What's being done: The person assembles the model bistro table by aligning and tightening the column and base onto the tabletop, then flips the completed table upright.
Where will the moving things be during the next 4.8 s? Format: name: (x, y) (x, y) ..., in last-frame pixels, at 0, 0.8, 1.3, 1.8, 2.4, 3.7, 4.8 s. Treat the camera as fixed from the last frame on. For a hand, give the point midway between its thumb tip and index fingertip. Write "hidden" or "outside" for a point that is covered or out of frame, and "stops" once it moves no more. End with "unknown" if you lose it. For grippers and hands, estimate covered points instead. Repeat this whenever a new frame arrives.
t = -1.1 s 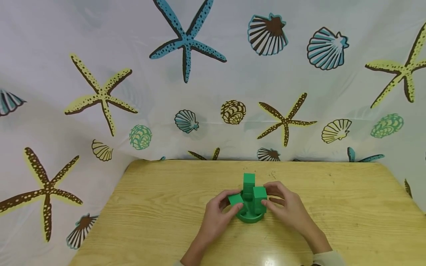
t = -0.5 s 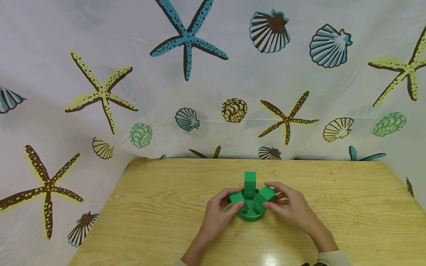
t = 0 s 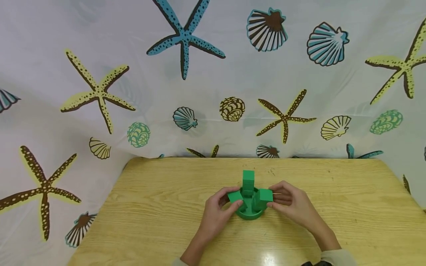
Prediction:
green round model table: (250, 206) (250, 206) (249, 206) (250, 205) (250, 205) (249, 188) (250, 193)
green block table leg: (264, 198) (263, 200) (262, 200) (263, 201) (263, 201) (261, 169) hidden
left hand: (228, 188) (229, 188) (227, 187) (228, 191) (227, 194) (220, 180) (225, 181)
right hand: (251, 190) (246, 192) (244, 192) (243, 193) (242, 194) (247, 184) (246, 183)

